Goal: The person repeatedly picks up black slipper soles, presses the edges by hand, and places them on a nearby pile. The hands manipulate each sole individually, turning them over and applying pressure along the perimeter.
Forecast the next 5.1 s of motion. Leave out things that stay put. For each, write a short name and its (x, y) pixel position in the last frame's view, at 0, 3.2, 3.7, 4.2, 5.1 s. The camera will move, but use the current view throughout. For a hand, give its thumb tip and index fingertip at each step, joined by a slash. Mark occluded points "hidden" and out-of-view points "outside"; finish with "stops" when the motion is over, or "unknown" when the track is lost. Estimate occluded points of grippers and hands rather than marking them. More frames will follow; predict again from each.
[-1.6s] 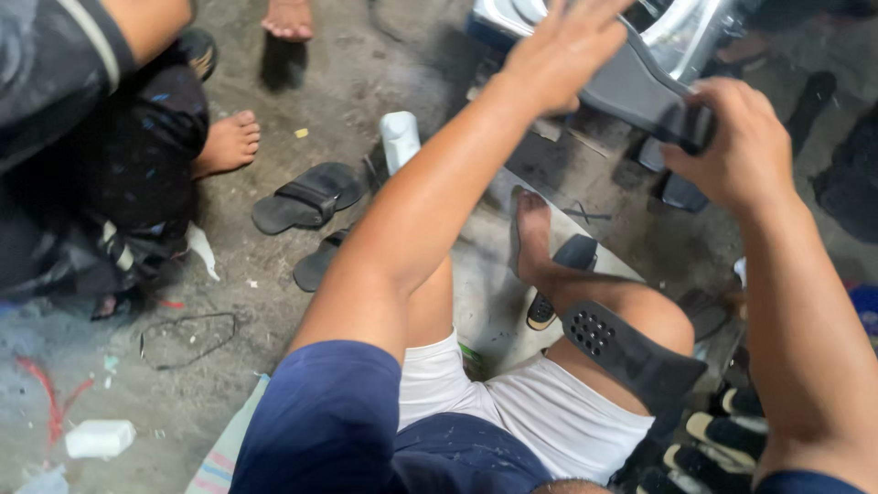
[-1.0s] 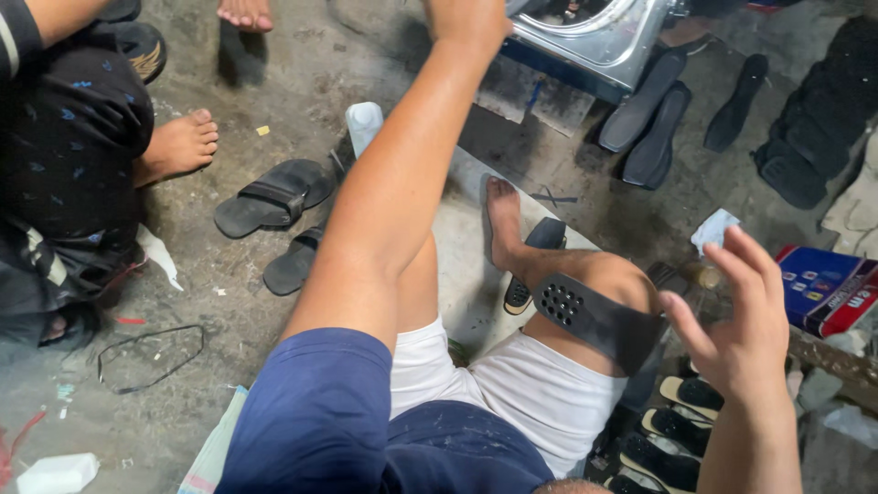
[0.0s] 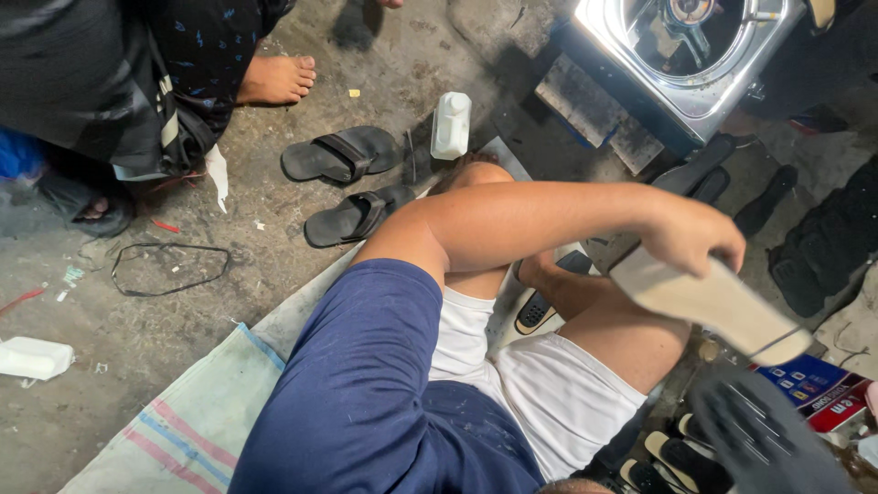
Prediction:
black rubber outsole: (761, 432) hidden hidden hidden outside
grey insole with tan underside: (711, 302) (712, 336) (712, 336) (712, 336) (847, 364)

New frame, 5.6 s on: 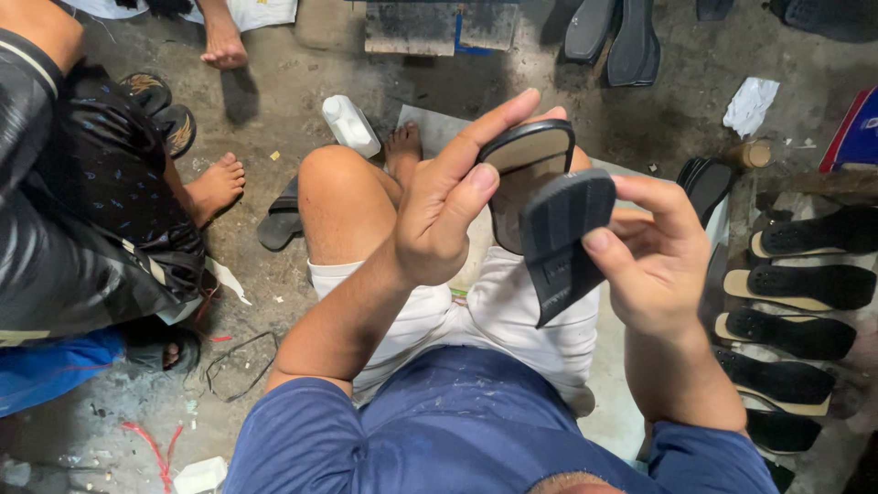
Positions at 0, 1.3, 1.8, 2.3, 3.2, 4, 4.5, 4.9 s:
black rubber outsole: (565, 240) (531, 219) (508, 188) (585, 265) (569, 249) (567, 245) (556, 215) (553, 216)
grey insole with tan underside: (524, 167) (503, 154) (572, 186) (580, 220) (583, 202) (583, 187) (556, 200) (560, 229)
left hand: (490, 171)/(524, 99) (525, 199)/(525, 130) (423, 141)/(415, 94) (551, 307)/(557, 272) (541, 229)/(551, 228) (542, 244)/(556, 223) (538, 234)/(540, 186) (524, 234)/(533, 199)
right hand: (596, 236)/(620, 188) (554, 212)/(573, 158) (592, 272)/(599, 232) (626, 232)/(637, 209) (589, 219)/(607, 194) (596, 209)/(617, 187) (553, 217)/(570, 206) (567, 225)/(605, 198)

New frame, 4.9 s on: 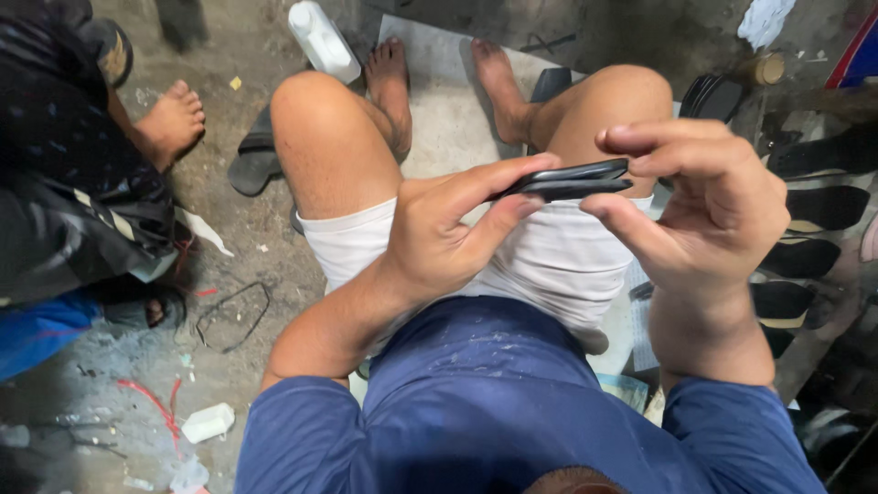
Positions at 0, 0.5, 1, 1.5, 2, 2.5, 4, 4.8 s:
black rubber outsole: (569, 176) (620, 178) (529, 163) (490, 138) (489, 137) (514, 147) (599, 148) (704, 222)
left hand: (531, 198)/(542, 155) (581, 207)/(605, 133) (473, 147)/(437, 67) (568, 167)/(563, 130) (572, 170)/(578, 121) (595, 183)/(597, 137) (599, 172)/(613, 141) (667, 262)/(685, 221)
right hand: (590, 189)/(640, 151) (684, 159)/(736, 123) (582, 179)/(593, 159) (585, 167)/(595, 157) (597, 169)/(614, 143) (623, 185)/(637, 161) (695, 160)/(674, 148) (794, 247)/(768, 217)

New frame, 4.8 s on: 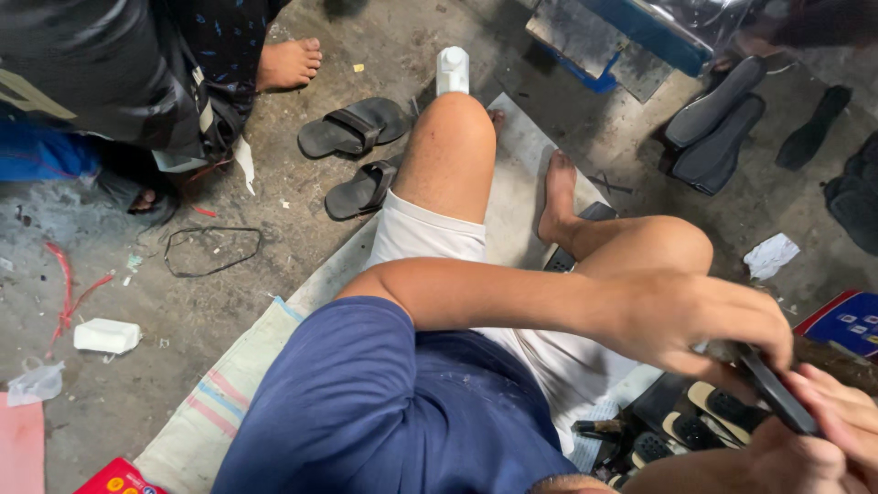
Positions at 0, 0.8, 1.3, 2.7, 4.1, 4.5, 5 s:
black rubber outsole: (771, 384) (688, 267) (682, 277) (687, 283) (670, 279) (693, 288) (862, 358)
left hand: (738, 399)/(779, 373) (637, 306)/(658, 262) (640, 309)/(662, 265) (630, 286)/(670, 254) (674, 302)/(709, 277) (666, 291)/(695, 271) (824, 425)/outside
right hand: (831, 446)/(813, 410) (650, 283)/(681, 264) (665, 291)/(690, 284) (693, 312)/(723, 303) (695, 317)/(711, 301) (710, 305)/(716, 293) (830, 419)/outside

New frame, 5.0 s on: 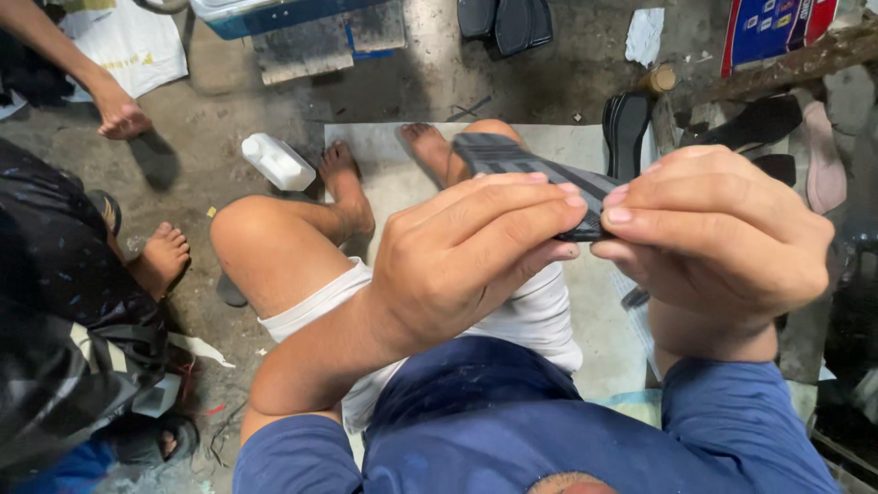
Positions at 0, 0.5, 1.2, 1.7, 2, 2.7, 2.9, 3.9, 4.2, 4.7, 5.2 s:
black rubber outsole: (549, 178) (524, 205) (465, 210) (448, 203) (469, 205) (481, 202) (476, 198) (453, 213) (463, 215) (472, 212) (471, 213)
left hand: (569, 253)/(568, 213) (524, 248)/(520, 224) (460, 247)/(438, 220) (450, 239)/(425, 214) (462, 261)/(440, 228) (483, 266)/(471, 233) (490, 265)/(477, 234) (440, 257)/(429, 218) (454, 282)/(441, 247) (458, 287)/(445, 254) (456, 287)/(442, 256)
right hand: (580, 239)/(613, 209) (549, 264)/(568, 215) (487, 245)/(483, 198) (464, 219)/(469, 184) (504, 225)/(505, 190) (531, 225)/(523, 191) (525, 227)/(516, 192) (464, 230)/(470, 198) (467, 257)/(476, 227) (476, 250)/(483, 226) (468, 256)/(473, 233)

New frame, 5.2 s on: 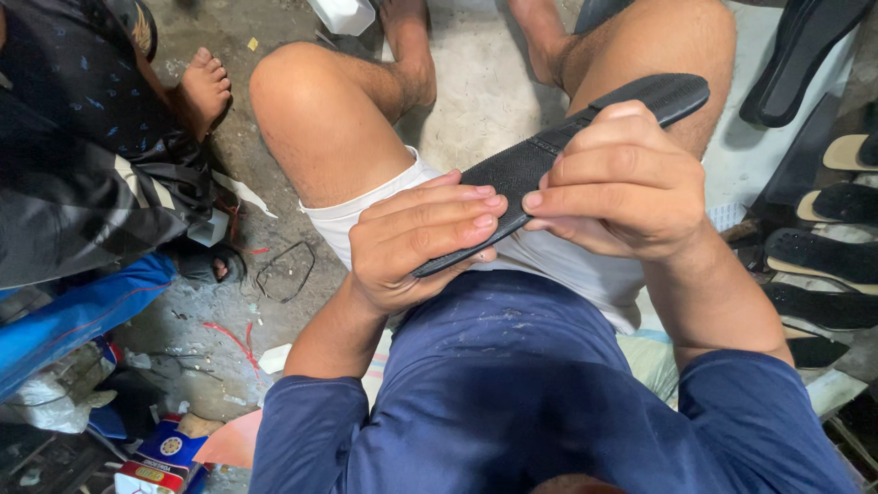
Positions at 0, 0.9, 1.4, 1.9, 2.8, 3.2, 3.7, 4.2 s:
black rubber outsole: (535, 165) (455, 141) (417, 4) outside (470, 67) (469, 69) (460, 73) (443, 74)
grey insole with tan underside: hidden (442, 86) outside outside hidden hidden hidden hidden
left hand: (500, 255)/(489, 221) (299, 43)/(323, 14) outside outside (458, 99)/(457, 46) (452, 113)/(447, 68) (449, 120)/(435, 73) (434, 136)/(415, 89)
right hand: (520, 219)/(534, 195) (557, 101)/(572, 24) unknown

